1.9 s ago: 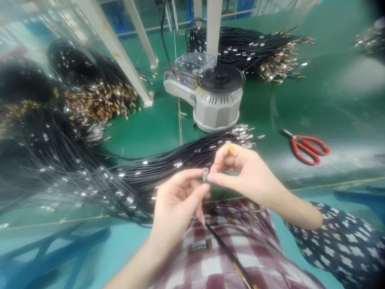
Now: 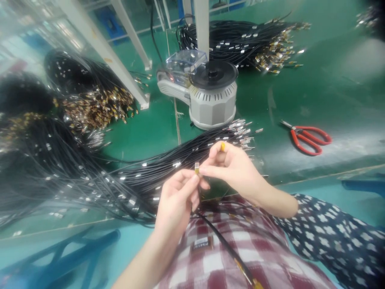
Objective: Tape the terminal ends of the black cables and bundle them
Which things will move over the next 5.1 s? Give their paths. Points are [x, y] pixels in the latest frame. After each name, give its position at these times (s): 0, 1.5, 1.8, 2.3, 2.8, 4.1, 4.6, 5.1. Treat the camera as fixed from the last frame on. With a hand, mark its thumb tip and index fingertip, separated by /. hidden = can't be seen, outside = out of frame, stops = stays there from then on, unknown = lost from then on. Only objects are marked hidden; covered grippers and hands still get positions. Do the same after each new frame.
black cable with metal terminal: hidden [256, 175] [252, 167] [222, 164] [222, 172] [201, 165] [215, 167] [214, 167]
small piece of yellow tape: [223, 147] [286, 126] [293, 127] [250, 138] [244, 148] [224, 167] [223, 167] [218, 168]
left hand: [203, 174]/[199, 181] [219, 182]/[225, 179] [221, 179]/[224, 183] [211, 185]/[210, 190] [228, 186]/[217, 164] [217, 170]/[213, 165] [219, 177]/[212, 161] [218, 179]/[212, 161]
right hand: [198, 169]/[214, 158] [259, 139]/[268, 134] [265, 140]/[272, 136] [223, 170]/[234, 153] [218, 178]/[225, 161] [225, 168]/[234, 153] [224, 168]/[231, 152] [222, 169]/[229, 152]

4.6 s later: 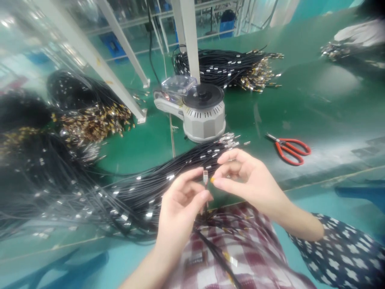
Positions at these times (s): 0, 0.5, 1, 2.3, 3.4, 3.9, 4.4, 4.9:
black cable with metal terminal: [206, 179] [205, 179] [204, 179] [203, 181] [204, 182] [199, 177] [197, 177] [198, 181]
small piece of yellow tape: [212, 180] [208, 181] [206, 180] [204, 183] [204, 184] [200, 179] [197, 179] [198, 182]
left hand: [209, 190]/[203, 173] [208, 191]/[203, 174] [208, 190]/[202, 174] [208, 190]/[203, 175] [208, 186]/[208, 195] [203, 181]/[203, 188] [203, 181]/[202, 190] [205, 186]/[203, 192]
right hand: [213, 181]/[219, 165] [211, 181]/[217, 165] [211, 181]/[217, 166] [208, 180]/[215, 170] [206, 182]/[220, 171] [207, 173]/[211, 168] [200, 179]/[209, 166] [200, 181]/[210, 167]

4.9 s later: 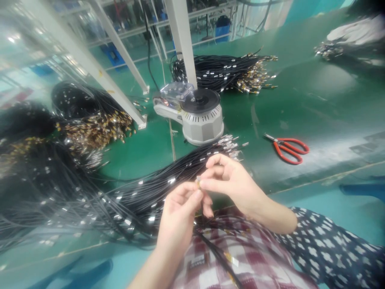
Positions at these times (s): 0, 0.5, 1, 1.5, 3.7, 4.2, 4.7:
left hand: [205, 188]/[203, 194] [205, 189]/[207, 197] [202, 189]/[203, 198] [250, 220]/[243, 225] unknown
right hand: [200, 183]/[210, 170] [199, 188]/[205, 173] [202, 175]/[207, 168] [249, 172]/[247, 168] unknown

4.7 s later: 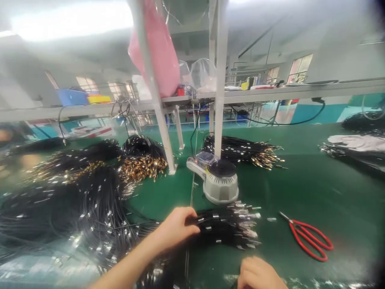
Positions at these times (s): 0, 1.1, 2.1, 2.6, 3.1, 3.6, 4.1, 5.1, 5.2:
handful of black cables with terminals: [202, 221] [156, 189] [150, 181] [166, 187] [175, 185] [174, 181] [160, 174] [157, 174] [173, 187]
left hand: [197, 230]/[198, 224] [169, 194]/[172, 204] [151, 185]/[155, 181] [168, 187]/[169, 179] [161, 187]/[163, 174] [183, 181]/[179, 183] [182, 178]/[182, 179] [182, 179]/[182, 186] [193, 195]/[193, 195]

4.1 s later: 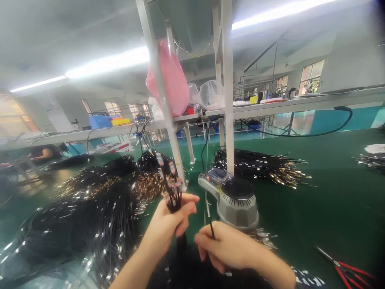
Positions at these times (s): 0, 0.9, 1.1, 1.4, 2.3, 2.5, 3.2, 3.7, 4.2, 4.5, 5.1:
handful of black cables with terminals: [173, 197] [171, 197] [187, 211] [204, 217] [215, 254] [213, 255] [210, 258] [217, 249] [202, 239] [207, 249] [203, 251]
left hand: [196, 202]/[196, 201] [196, 204]/[196, 210] [209, 223]/[207, 221] [218, 233]/[217, 233] [227, 264]/[229, 283] [227, 266]/[228, 284] [226, 270]/[226, 288] [234, 274]/[232, 270] [218, 245]/[215, 254] [227, 256]/[220, 255] [222, 252]/[217, 257]
right hand: [196, 237]/[205, 261] [191, 240]/[191, 261] [196, 233]/[191, 254] [197, 246]/[193, 266] [234, 250]/[230, 248] [231, 254]/[229, 246] [219, 254]/[219, 247] [217, 255]/[222, 256] [221, 248]/[225, 253] [220, 254]/[225, 250] [224, 254]/[218, 240]

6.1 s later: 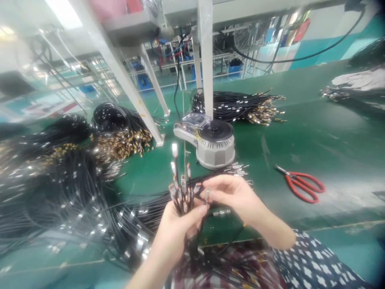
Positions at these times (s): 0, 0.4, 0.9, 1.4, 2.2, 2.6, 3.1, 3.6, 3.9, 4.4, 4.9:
red-handled scissors: [302, 184] [302, 184] [302, 184] [302, 184] [302, 184] [302, 184] [296, 180] [292, 198] [288, 214] [279, 222] [273, 224]
handful of black cables with terminals: [184, 201] [182, 199] [180, 197] [188, 200] [196, 197] [194, 198] [198, 203] [203, 202] [203, 203] [206, 206] [208, 211]
left hand: [209, 204]/[202, 210] [206, 202]/[200, 204] [203, 201]/[200, 204] [211, 204]/[205, 208] [215, 205]/[210, 211] [214, 207]/[209, 212] [219, 209]/[216, 211] [222, 212]/[218, 224] [221, 212]/[223, 224] [222, 221]/[221, 229] [226, 229]/[224, 237]
right hand: [207, 196]/[204, 187] [211, 183]/[207, 180] [228, 129]/[216, 129] [206, 187]/[205, 192] [207, 173]/[214, 186] [209, 168]/[215, 185] [281, 177]/[281, 175] unknown

